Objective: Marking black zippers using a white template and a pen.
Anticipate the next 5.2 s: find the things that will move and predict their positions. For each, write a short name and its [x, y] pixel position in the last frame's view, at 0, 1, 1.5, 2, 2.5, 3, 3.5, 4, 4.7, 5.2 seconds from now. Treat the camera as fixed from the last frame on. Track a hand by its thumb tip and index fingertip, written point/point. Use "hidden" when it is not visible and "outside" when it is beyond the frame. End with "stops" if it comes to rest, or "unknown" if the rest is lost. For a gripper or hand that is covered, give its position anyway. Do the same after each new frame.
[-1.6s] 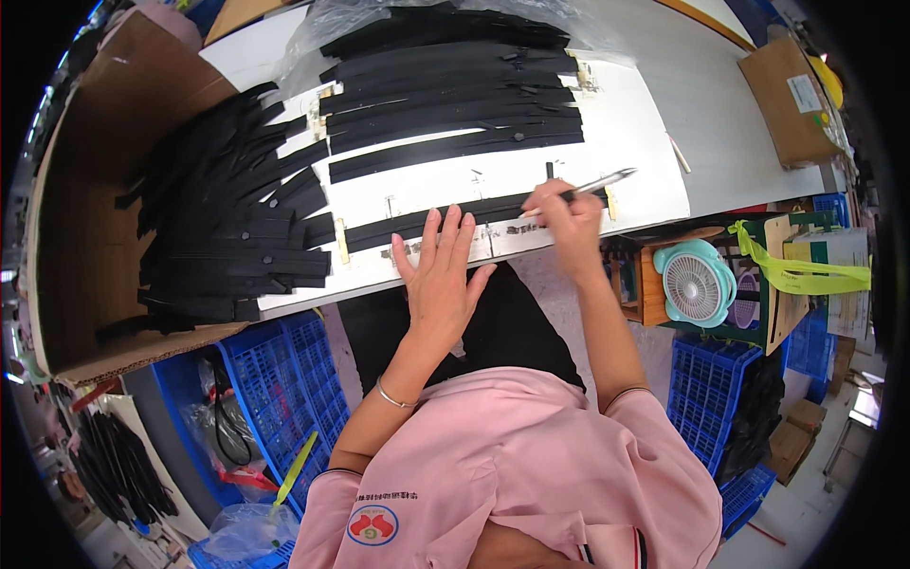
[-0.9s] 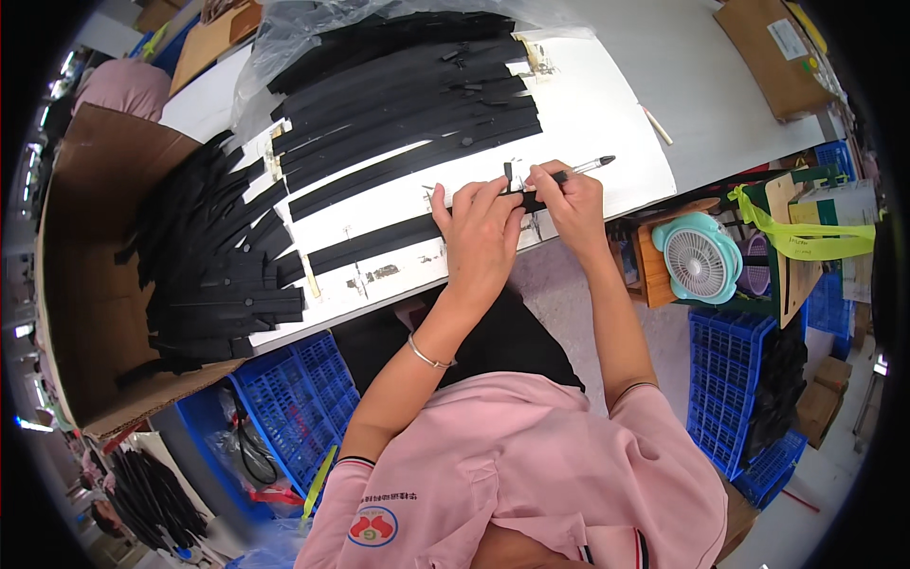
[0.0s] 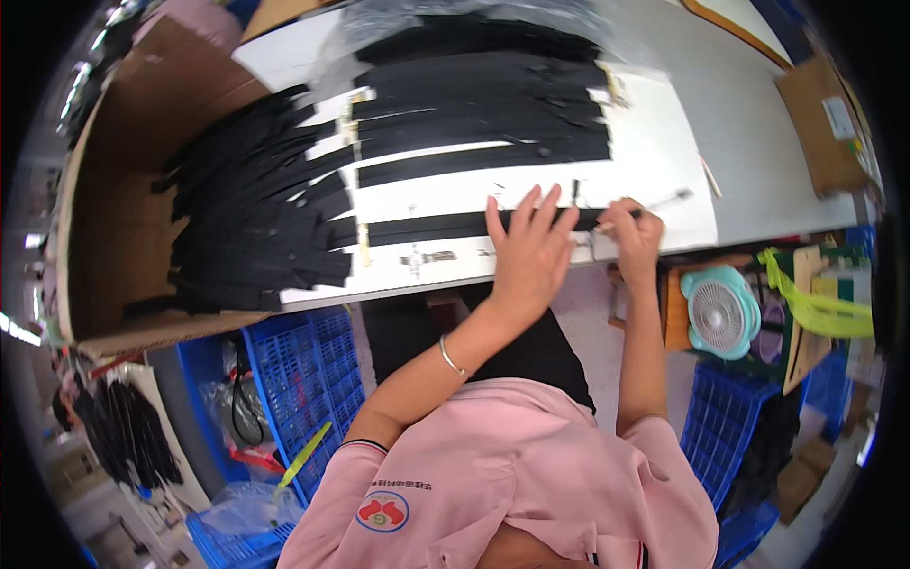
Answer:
black and clear pen: [643, 211] [656, 210] [652, 210] [647, 220] [599, 284] [612, 281] [561, 247] [466, 212] [460, 218] [558, 198]
black zipper: [486, 223] [482, 166] stops
black zipper: hidden hidden hidden [392, 243] [482, 234] [497, 230] stops
left hand: [566, 247]/[570, 216] [295, 248]/[291, 214] [304, 215]/[292, 197] [452, 233]/[456, 206] [499, 239]/[503, 220] [436, 275]/[417, 240] stops
right hand: [609, 204]/[601, 220] [625, 193]/[612, 201] [621, 194]/[608, 198] [615, 194]/[607, 185] [591, 247]/[603, 222] [615, 241]/[626, 219] [518, 223]/[513, 212] [427, 217]/[434, 220] [423, 231]/[430, 237] [513, 197]/[505, 209]

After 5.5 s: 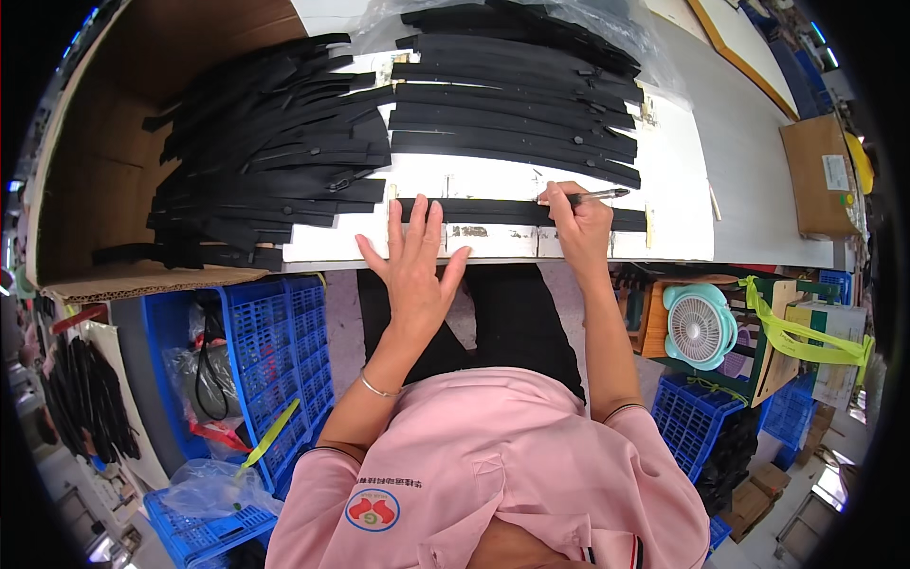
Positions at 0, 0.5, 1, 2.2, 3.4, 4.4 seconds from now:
black and clear pen: [584, 196] [575, 200] [569, 207] [641, 208] [667, 218] [649, 234]
black zipper: [522, 213] [521, 215] [523, 214] [520, 213] [516, 136] [520, 147]
left hand: [464, 252]/[440, 208] [529, 256]/[525, 221] [528, 254]/[524, 223] [595, 227]/[597, 212] [553, 170]/[548, 138] [558, 227]/[556, 198]
right hand: [551, 186]/[543, 196] [544, 189]/[542, 197] [539, 203]/[539, 213] [617, 195]/[608, 205] [641, 201]/[627, 211] [625, 204]/[628, 186]

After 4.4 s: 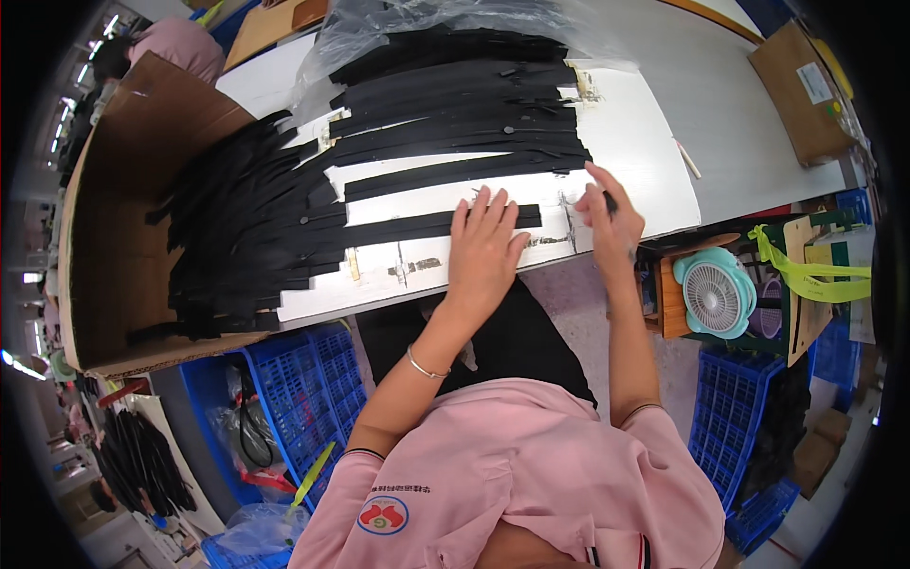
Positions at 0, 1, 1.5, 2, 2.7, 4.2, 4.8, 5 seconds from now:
black and clear pen: [616, 216] [618, 260] [453, 207] [445, 216] [469, 213] [512, 201] [622, 189] [616, 189]
black zipper: [419, 226] [477, 228] [478, 229] [470, 232] [471, 230] [476, 228] stops
left hand: [519, 235]/[511, 207] [432, 286]/[391, 247] [436, 283]/[396, 242] [437, 283]/[396, 243] [435, 284]/[394, 245] [476, 238]/[474, 227] [470, 241]/[469, 231] [475, 237]/[475, 226]
right hand: [581, 193]/[582, 173] [608, 222]/[608, 196] [415, 220]/[417, 223] [409, 223]/[418, 227] [436, 226]/[433, 238] [488, 212]/[491, 221] [587, 183]/[577, 195] [582, 182]/[572, 194]

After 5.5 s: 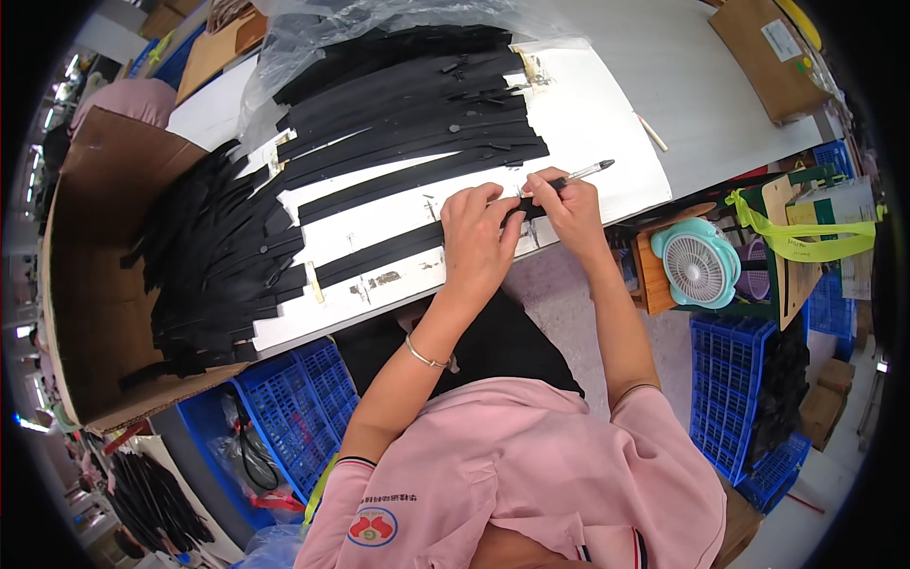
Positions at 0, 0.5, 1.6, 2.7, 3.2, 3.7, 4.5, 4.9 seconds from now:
black and clear pen: [567, 179] [577, 185] [600, 185] [585, 193] [566, 219] [557, 224] [556, 262] [554, 267]
black zipper: [435, 235] [434, 236] [415, 161] stops
black zipper: hidden hidden hidden hidden [400, 227] [406, 242] [427, 236] [428, 236]
left hand: [517, 218]/[513, 203] [516, 220]/[512, 206] [478, 183]/[464, 147] [313, 238]/[303, 230] [496, 220]/[492, 208] [473, 235]/[462, 228] [474, 224]/[470, 210] [484, 221]/[481, 209]
right hand: [531, 179]/[526, 188] [535, 184]/[531, 193] [564, 178]/[556, 199] [548, 175]/[542, 170] [518, 207]/[523, 200] [512, 204]/[517, 202] [540, 225]/[549, 205] [538, 232]/[543, 208]

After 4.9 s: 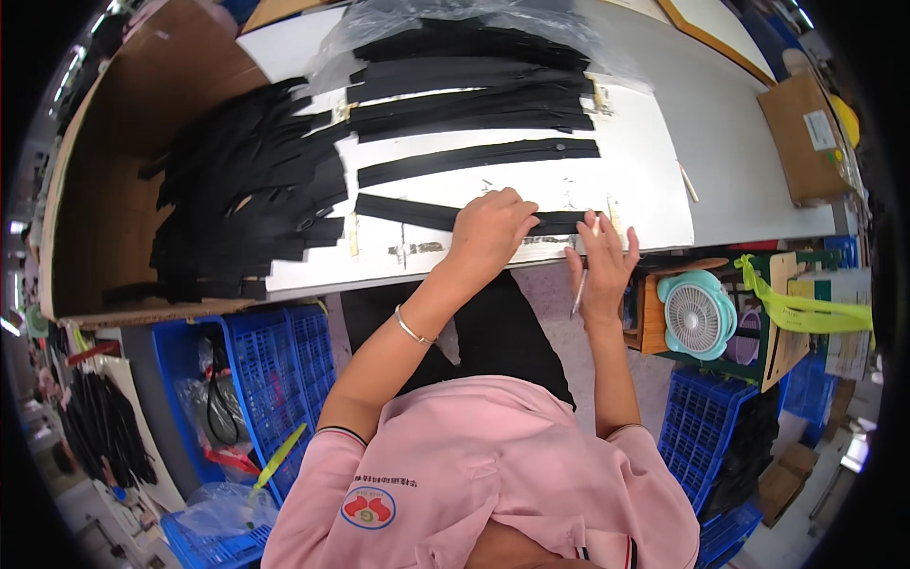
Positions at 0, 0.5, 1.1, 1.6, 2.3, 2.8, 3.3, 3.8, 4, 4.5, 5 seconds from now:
black and clear pen: [582, 282] [612, 269] [596, 258] [463, 202] [458, 210] [522, 207] [547, 202] [538, 203] [539, 210] [529, 212] [624, 201]
left hand: [533, 222]/[533, 211] [440, 259]/[417, 218] [428, 272]/[395, 228] [432, 271]/[397, 227] [431, 272]/[398, 227] [429, 273]/[394, 230] [427, 271]/[392, 230] [486, 247]/[478, 222] [486, 233]/[484, 225] [485, 233]/[482, 226] [496, 231]/[494, 223]
right hand: [574, 246]/[585, 225] [603, 237]/[609, 220] [570, 225]/[568, 203] [423, 207]/[427, 207] [420, 224]/[423, 227] [473, 209]/[470, 218] [510, 198]/[511, 208] [503, 201]/[506, 209] [505, 204]/[507, 214] [502, 217]/[506, 224] [592, 195]/[582, 202]

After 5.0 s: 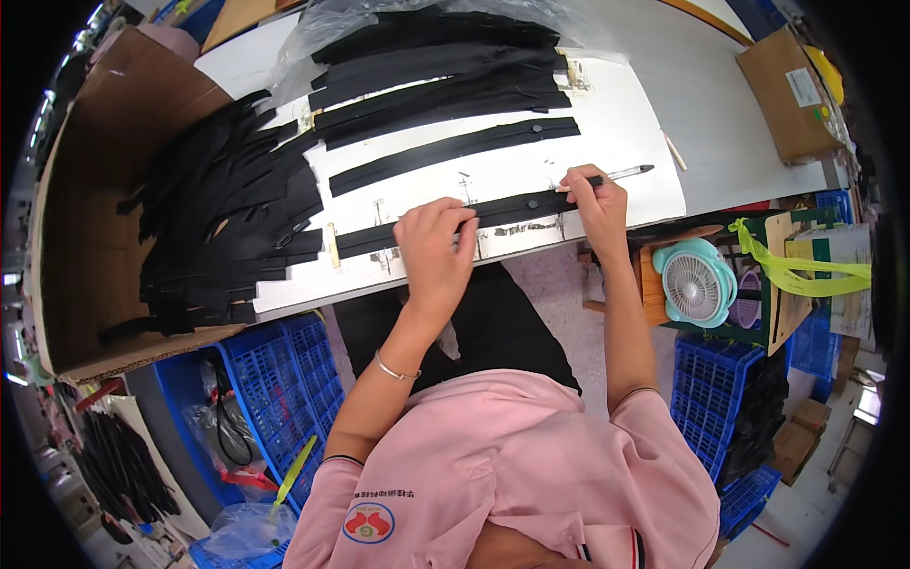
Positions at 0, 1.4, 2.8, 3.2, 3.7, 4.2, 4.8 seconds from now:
black and clear pen: [606, 176] [622, 190] [584, 228] [585, 220] [560, 247] [593, 254] [602, 245]
black zipper: [461, 218] [460, 219] [457, 154] stops
black zipper: hidden hidden [425, 207] [438, 217] [446, 225] [456, 212] [462, 213]
left hand: [475, 223]/[472, 216] [535, 236]/[532, 203] [518, 209]/[516, 201] [495, 220]/[484, 211] [510, 218]/[508, 202] [404, 245]/[391, 210] [410, 281]/[371, 237]
right hand: [571, 173]/[562, 182] [586, 185]/[578, 197] [535, 210]/[540, 195] [543, 195]/[545, 192] [551, 215]/[557, 202] [585, 214]/[588, 204] [593, 204]/[592, 190]

